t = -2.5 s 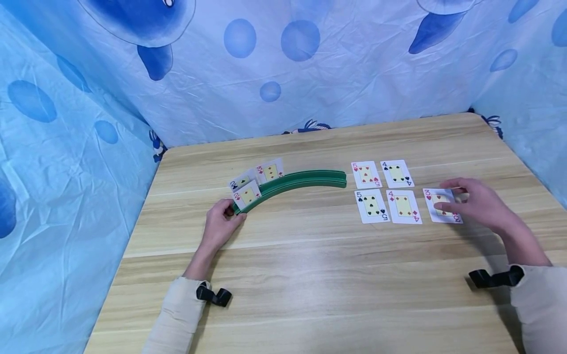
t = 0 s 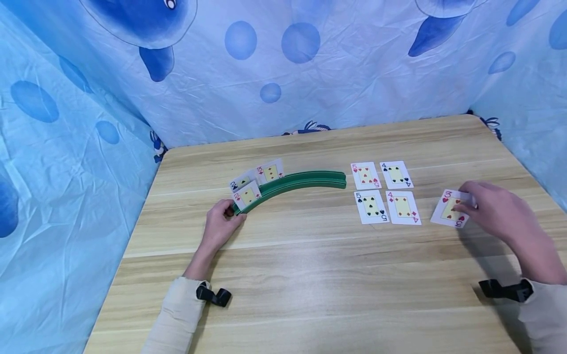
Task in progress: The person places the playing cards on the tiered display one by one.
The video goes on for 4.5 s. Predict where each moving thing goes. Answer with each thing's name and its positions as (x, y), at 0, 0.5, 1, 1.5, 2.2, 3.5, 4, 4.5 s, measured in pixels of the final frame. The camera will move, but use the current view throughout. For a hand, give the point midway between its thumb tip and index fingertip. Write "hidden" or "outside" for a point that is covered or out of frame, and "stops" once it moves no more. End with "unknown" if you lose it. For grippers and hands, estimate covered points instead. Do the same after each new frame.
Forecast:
three of hearts card: (453, 208) (451, 207) (424, 187) (397, 175) (331, 164) (277, 178) (274, 181) (273, 182)
right hand: (459, 203) (461, 201) (437, 181) (403, 168) (334, 153) (276, 167) (271, 170) (270, 174)

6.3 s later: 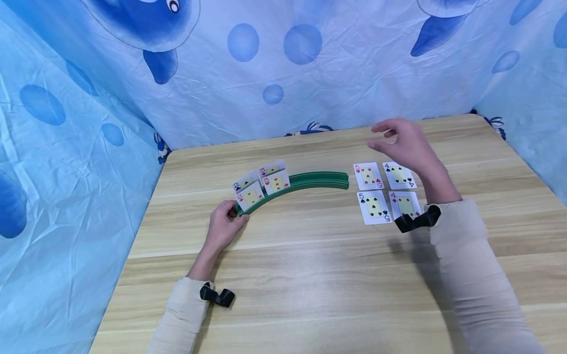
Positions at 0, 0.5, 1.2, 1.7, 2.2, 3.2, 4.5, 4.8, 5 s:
right hand: (368, 135) (389, 151) (394, 170) (393, 176) (393, 178) (391, 180) (398, 168) (403, 167) (408, 167)

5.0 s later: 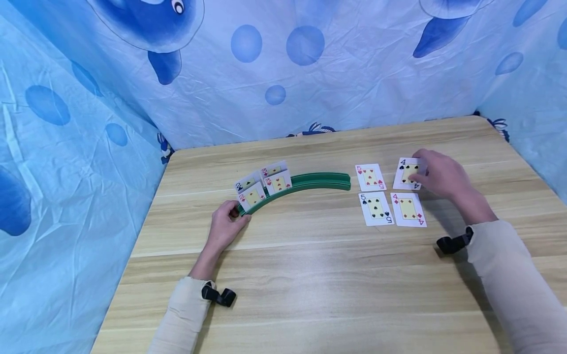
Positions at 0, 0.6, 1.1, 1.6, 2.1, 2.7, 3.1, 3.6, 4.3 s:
four of spades card: (409, 173) (410, 172) (389, 159) (366, 148) (341, 146) (313, 155) (305, 161) stops
right hand: (410, 168) (415, 166) (394, 153) (372, 140) (344, 138) (314, 148) (306, 153) (304, 153) (305, 159)

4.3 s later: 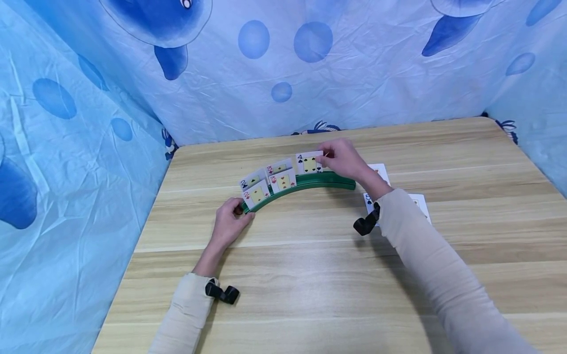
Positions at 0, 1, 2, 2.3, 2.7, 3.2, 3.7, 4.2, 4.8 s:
right hand: (310, 158) (354, 163) (394, 193) (402, 201) (407, 209) (405, 214) stops

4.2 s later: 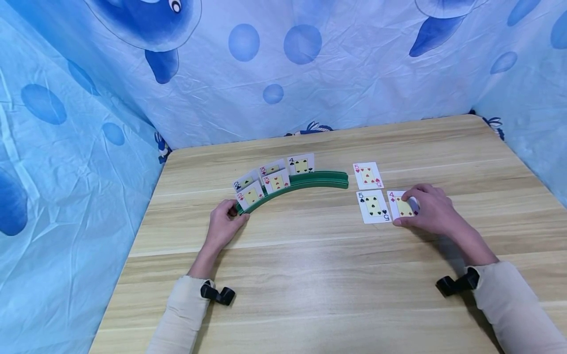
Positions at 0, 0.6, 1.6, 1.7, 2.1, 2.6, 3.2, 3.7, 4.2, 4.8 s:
four of diamonds card: (405, 206) (404, 205) (404, 205) (404, 205) (405, 204) (413, 206) (418, 212) (419, 208) (405, 191) (378, 174)
right hand: (397, 212) (397, 213) (398, 212) (398, 209) (400, 200) (409, 204) (422, 205) (425, 201) (414, 184) (383, 165)

